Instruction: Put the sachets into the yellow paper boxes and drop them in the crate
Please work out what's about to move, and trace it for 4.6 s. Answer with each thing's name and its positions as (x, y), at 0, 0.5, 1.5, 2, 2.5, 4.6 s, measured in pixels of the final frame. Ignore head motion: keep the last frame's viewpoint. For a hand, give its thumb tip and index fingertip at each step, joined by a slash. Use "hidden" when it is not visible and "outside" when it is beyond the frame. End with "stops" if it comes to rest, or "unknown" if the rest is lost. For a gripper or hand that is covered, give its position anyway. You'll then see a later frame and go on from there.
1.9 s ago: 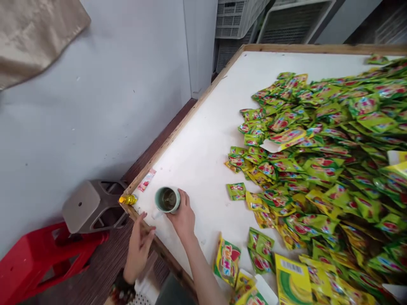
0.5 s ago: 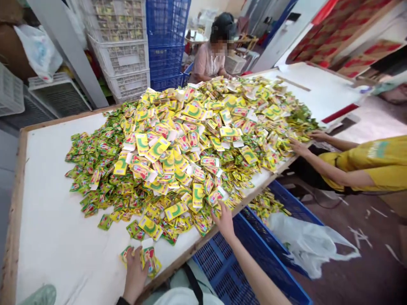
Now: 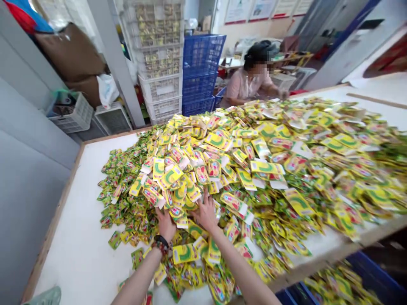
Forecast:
right hand: (190, 210)/(195, 198) (184, 198)/(185, 184) (209, 137)/(213, 127) (187, 117)/(192, 114) (175, 134)/(180, 138) (136, 205)/(140, 194)

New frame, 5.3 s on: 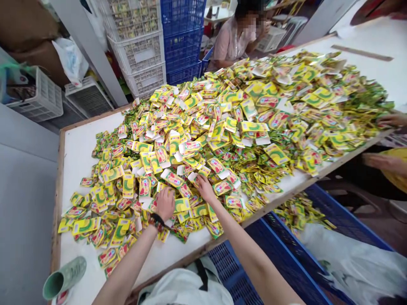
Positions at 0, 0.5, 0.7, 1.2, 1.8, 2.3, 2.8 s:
left hand: (171, 199)/(174, 194) (163, 175)/(164, 165) (161, 178)/(164, 168) (176, 179)/(180, 175) (237, 179)/(235, 173) (215, 184)/(214, 180) (193, 192)/(188, 192)
right hand: (198, 185)/(195, 176) (179, 177)/(178, 173) (171, 186)/(168, 184) (247, 167)/(244, 165) (256, 176)/(256, 174) (231, 182)/(233, 179) (211, 186)/(211, 180)

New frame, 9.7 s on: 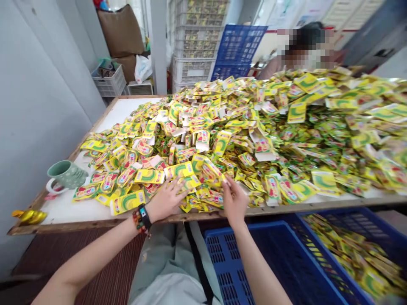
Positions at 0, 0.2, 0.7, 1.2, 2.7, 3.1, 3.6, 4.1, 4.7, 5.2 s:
yellow paper box: (209, 171) (199, 138) hidden hidden hidden hidden hidden hidden hidden hidden
yellow paper box: hidden hidden hidden hidden (185, 190) (182, 201) (188, 208) (186, 207) (185, 206) (183, 208)
small bunch of green and yellow sachets: hidden hidden hidden (233, 192) (195, 204) (207, 196) (197, 199) (191, 197) (186, 195) (190, 202)
left hand: (184, 201)/(190, 190) (190, 199)/(194, 196) (179, 188)/(188, 182) (207, 182)/(210, 177) (182, 188)/(180, 174) (188, 206)/(180, 190) (193, 212)/(189, 199) (193, 212)/(188, 196) (192, 210)/(184, 194) (189, 209)/(183, 193)
right hand: (223, 180)/(222, 175) (206, 147)/(206, 142) (205, 196)/(198, 191) (234, 191)/(234, 192) (197, 207)/(189, 203) (208, 199)/(205, 192) (199, 196)/(195, 194) (189, 194)/(184, 189) (193, 196)/(184, 188) (187, 199)/(182, 193)

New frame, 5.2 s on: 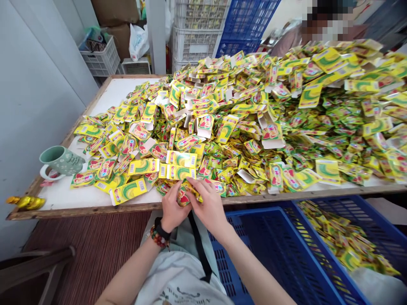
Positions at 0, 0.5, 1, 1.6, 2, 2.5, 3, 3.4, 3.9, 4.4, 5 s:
yellow paper box: (184, 196) (185, 189) (185, 194) (186, 194) (211, 219) (256, 263) stops
yellow paper box: hidden hidden hidden hidden hidden hidden hidden hidden (140, 154) (188, 196) (184, 197)
small bunch of green and yellow sachets: hidden hidden hidden hidden hidden (219, 176) (208, 183) (200, 193) (214, 184) (202, 191) (193, 187)
left hand: (190, 197)/(184, 181) (181, 192)/(183, 181) (192, 198)/(185, 182) (186, 196)/(183, 185) (187, 192)/(187, 188) (196, 184)/(202, 179) (208, 185)/(206, 186) (192, 184)/(189, 186) (139, 165)/(133, 151) (188, 198)/(188, 183) (192, 199)/(184, 183)
right hand: (189, 187)/(184, 181) (186, 193)/(180, 181) (184, 196)/(180, 185) (180, 198)/(173, 185) (236, 189)/(238, 179) (220, 177)/(220, 176) (209, 180)/(213, 172) (197, 195)/(199, 185) (212, 184)/(213, 180) (200, 186)/(194, 186) (191, 185)/(189, 184)

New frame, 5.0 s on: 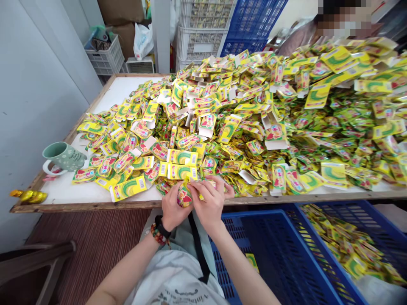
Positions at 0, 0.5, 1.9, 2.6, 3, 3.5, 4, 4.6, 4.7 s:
yellow paper box: (124, 161) (124, 161) (124, 161) (124, 161) (127, 157) (178, 182) (185, 192) (185, 194) (182, 194)
small bunch of green and yellow sachets: hidden hidden (211, 166) (184, 193) (206, 184) (203, 168) (199, 181) (191, 185) hidden
left hand: (192, 198)/(184, 182) (193, 202)/(188, 187) (164, 176)/(165, 176) (184, 189)/(182, 186) (137, 160)/(126, 155) (183, 190)/(175, 172) (189, 194)/(181, 181) (189, 197)/(181, 184) (188, 197)/(180, 182)
right hand: (191, 184)/(189, 183) (189, 190)/(189, 174) (209, 170)/(209, 166) (180, 193)/(181, 183) (202, 185)/(202, 181) (202, 170)/(198, 163) (200, 179)/(194, 177) (197, 186)/(189, 181) (189, 187)/(180, 175)

